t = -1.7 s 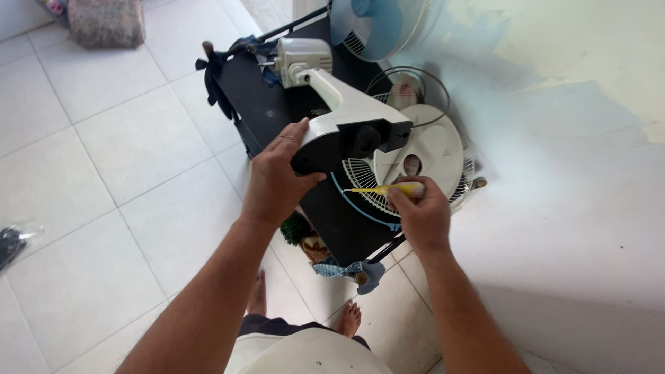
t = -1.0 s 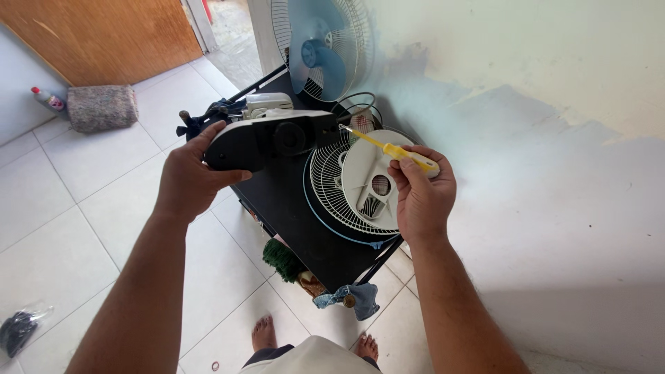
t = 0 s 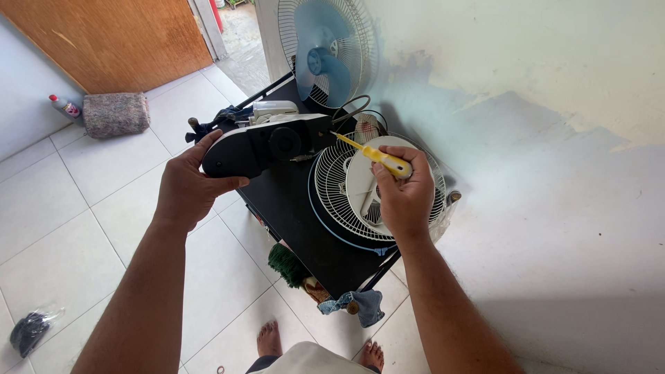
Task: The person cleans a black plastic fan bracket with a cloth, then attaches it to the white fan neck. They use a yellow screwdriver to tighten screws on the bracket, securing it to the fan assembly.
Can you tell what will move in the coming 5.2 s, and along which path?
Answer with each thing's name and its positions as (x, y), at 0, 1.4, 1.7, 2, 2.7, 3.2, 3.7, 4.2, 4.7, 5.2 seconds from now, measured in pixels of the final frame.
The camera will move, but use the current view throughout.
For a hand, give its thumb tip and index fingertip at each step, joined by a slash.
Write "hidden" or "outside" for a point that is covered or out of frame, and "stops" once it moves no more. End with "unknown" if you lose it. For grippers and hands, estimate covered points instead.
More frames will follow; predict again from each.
white fan neck with motor and black bracket: (266, 135) (290, 148) (291, 149) (293, 155) (298, 154) (299, 156) (301, 158) (303, 164) (305, 156) (318, 165)
yellow screwdriver: (376, 156) (370, 166) (373, 168) (374, 174) (376, 172) (377, 176) (379, 178) (372, 185) (374, 177) (380, 175)
left hand: (248, 183)/(226, 134) (271, 201)/(243, 152) (274, 205)/(247, 157) (275, 207)/(250, 160) (278, 206)/(254, 161) (280, 208)/(255, 161) (282, 210)/(255, 163) (282, 216)/(254, 172) (277, 205)/(254, 185) (323, 173)/(329, 171)
right hand: (377, 163)/(387, 151) (367, 168)/(386, 175) (375, 178)/(389, 181) (371, 181)/(392, 178) (371, 179)/(391, 171) (381, 183)/(392, 192) (376, 178)/(390, 177) (368, 195)/(386, 187) (372, 184)/(385, 185) (379, 184)/(389, 176)

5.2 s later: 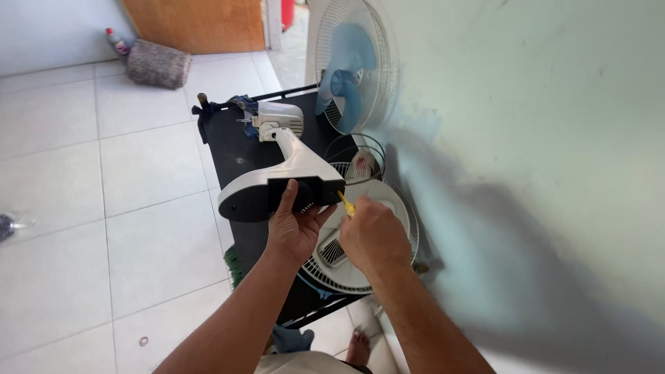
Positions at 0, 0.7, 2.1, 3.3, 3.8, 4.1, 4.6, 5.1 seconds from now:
white fan neck with motor and black bracket: (293, 170) (308, 154) (306, 154) (298, 135) (295, 131) (296, 126) (296, 129) (298, 131)
yellow screwdriver: (348, 207) (371, 184) (367, 168) (370, 166) (368, 179) (362, 169) (351, 160) (355, 169)
left hand: (292, 180)/(306, 180) (311, 162)/(326, 170) (302, 156)/(319, 168) (326, 173)/(321, 130) (329, 168)/(330, 126) (330, 170)/(330, 127) (330, 166)/(333, 130) (333, 168)/(338, 136)
right hand: (341, 216)/(358, 211) (375, 191)/(377, 194) (346, 176)/(348, 161) (353, 182)/(356, 169) (368, 192)/(376, 176) (357, 183)/(367, 159) (362, 188)/(354, 169) (354, 179)/(367, 180)

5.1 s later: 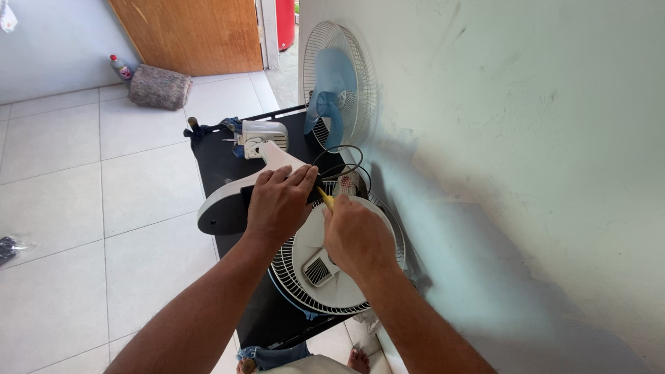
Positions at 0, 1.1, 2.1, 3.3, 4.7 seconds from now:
white fan neck with motor and black bracket: (276, 164) (280, 174) (282, 175) (283, 175) (278, 210)
yellow screwdriver: (327, 199) (332, 209) (334, 208) (332, 208) (375, 261)
left hand: (310, 198)/(313, 168) (308, 201)/(318, 179) (313, 202)/(321, 182) (312, 208)/(321, 181) (306, 255)/(304, 217)
right hand: (326, 210)/(340, 210) (325, 213)/(334, 223) (332, 216)/(336, 224) (330, 216)/(339, 225) (363, 272)/(367, 274)

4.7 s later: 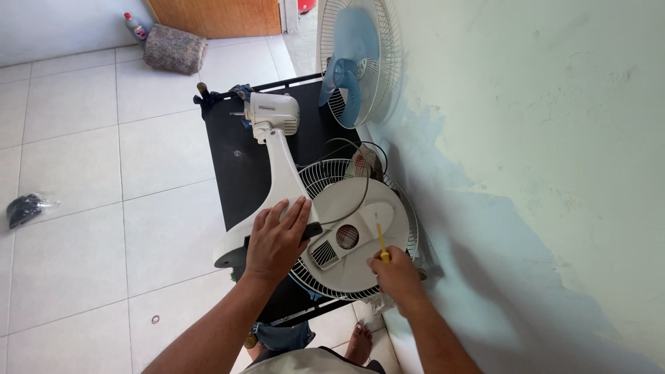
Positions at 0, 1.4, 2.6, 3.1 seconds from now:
yellow screwdriver: (383, 250) (189, 210) (238, 123) hidden
beige cloth with red print: (362, 162) (362, 162) (354, 157) (406, 102)
left hand: (310, 240)/(309, 200) (192, 193)/(199, 193) (282, 140)/(287, 130) (341, 130)/(355, 115)
right hand: (370, 261)/(374, 262) (227, 230)/(236, 222) (356, 165)/(370, 163) (442, 116)/(445, 116)

